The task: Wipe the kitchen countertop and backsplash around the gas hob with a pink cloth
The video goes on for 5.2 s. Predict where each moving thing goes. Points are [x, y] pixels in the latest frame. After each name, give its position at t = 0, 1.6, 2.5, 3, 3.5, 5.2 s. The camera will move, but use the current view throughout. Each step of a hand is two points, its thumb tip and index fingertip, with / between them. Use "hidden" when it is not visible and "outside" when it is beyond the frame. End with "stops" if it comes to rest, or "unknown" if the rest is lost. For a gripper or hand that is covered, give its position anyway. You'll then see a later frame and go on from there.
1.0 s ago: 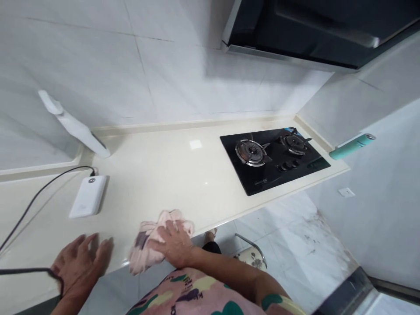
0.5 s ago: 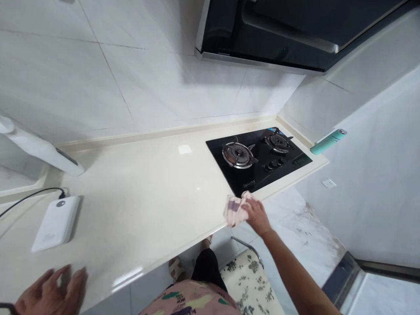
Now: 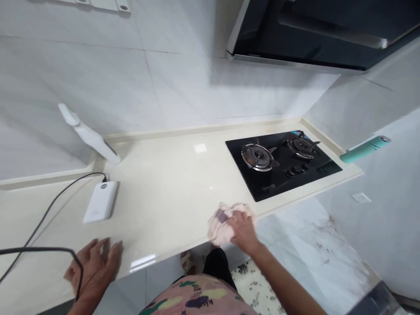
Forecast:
pink cloth: [228, 224] [38, 302] [131, 229] [138, 197] [175, 216] [209, 141]
left hand: [114, 245]/[108, 240] [48, 293]/[39, 283] [147, 208]/[141, 202] [152, 182]/[147, 179] [171, 214]/[165, 203] [109, 255]/[107, 238]
right hand: [232, 237]/[227, 223] [220, 214]/[222, 203] unknown

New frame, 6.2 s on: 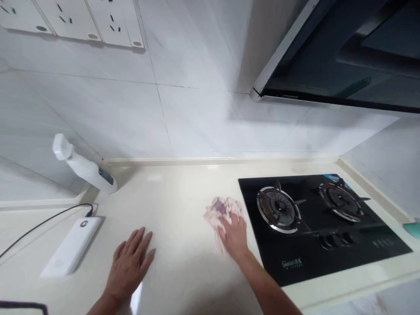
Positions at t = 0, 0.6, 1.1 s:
pink cloth: [223, 219] [237, 195] [257, 279]
right hand: [221, 227]/[219, 219] [236, 199]/[235, 194] [254, 296]/[251, 282]

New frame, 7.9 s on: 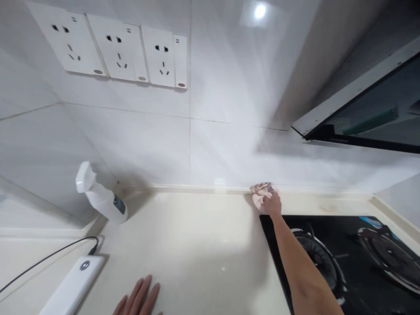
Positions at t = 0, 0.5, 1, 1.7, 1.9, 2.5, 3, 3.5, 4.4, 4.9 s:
pink cloth: hidden [227, 193] [263, 206] [150, 209] [148, 212] [214, 248] [247, 235] [254, 228] [234, 235] [228, 230]

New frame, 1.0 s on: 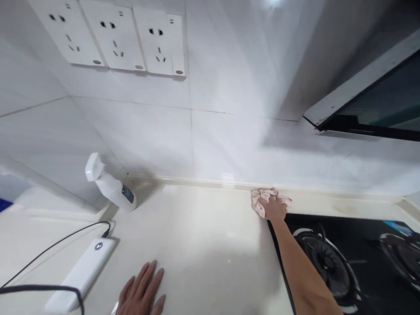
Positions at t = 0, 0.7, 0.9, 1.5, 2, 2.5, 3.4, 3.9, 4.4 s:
pink cloth: [268, 202] [155, 200] [153, 204] [213, 241] [249, 230] [256, 224] [234, 229] [229, 224] [231, 244]
left hand: [159, 298]/[162, 271] [158, 302]/[163, 277] [159, 303]/[163, 277] [161, 300]/[156, 282] [161, 297]/[156, 280] stops
right hand: [258, 197]/[263, 196] [142, 205]/[147, 198] [140, 213]/[143, 204] [211, 236]/[206, 228] [261, 222]/[259, 219] [269, 213]/[264, 209] [239, 248]/[234, 235] [225, 230]/[222, 216] [231, 260]/[227, 246]

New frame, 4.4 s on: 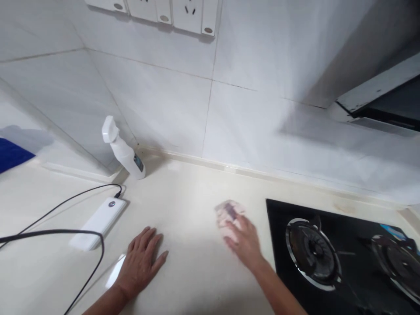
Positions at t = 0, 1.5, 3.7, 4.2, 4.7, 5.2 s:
pink cloth: [230, 220] [178, 279] [205, 226] [213, 231] [253, 257] [250, 189]
left hand: [165, 249]/[163, 234] [186, 199]/[200, 198] [226, 291]/[225, 279] [142, 270]/[150, 258] [131, 276]/[139, 254] [133, 279]/[137, 254]
right hand: [228, 233]/[226, 221] [184, 251]/[170, 260] [206, 224]/[207, 212] [207, 241]/[210, 224] [247, 265]/[250, 250] [240, 184]/[250, 182]

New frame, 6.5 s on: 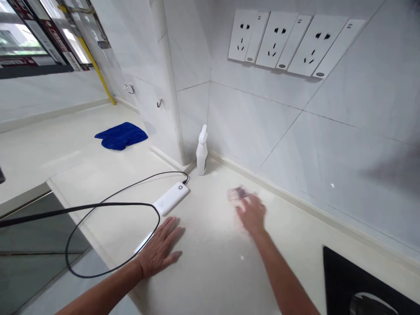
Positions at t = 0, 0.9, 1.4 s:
pink cloth: [243, 203] [276, 232] [257, 241]
left hand: [178, 250]/[182, 228] [176, 241]/[183, 225] [177, 239]/[181, 224]
right hand: [241, 207]/[240, 201] [277, 244]/[276, 233] [249, 260]/[252, 245]

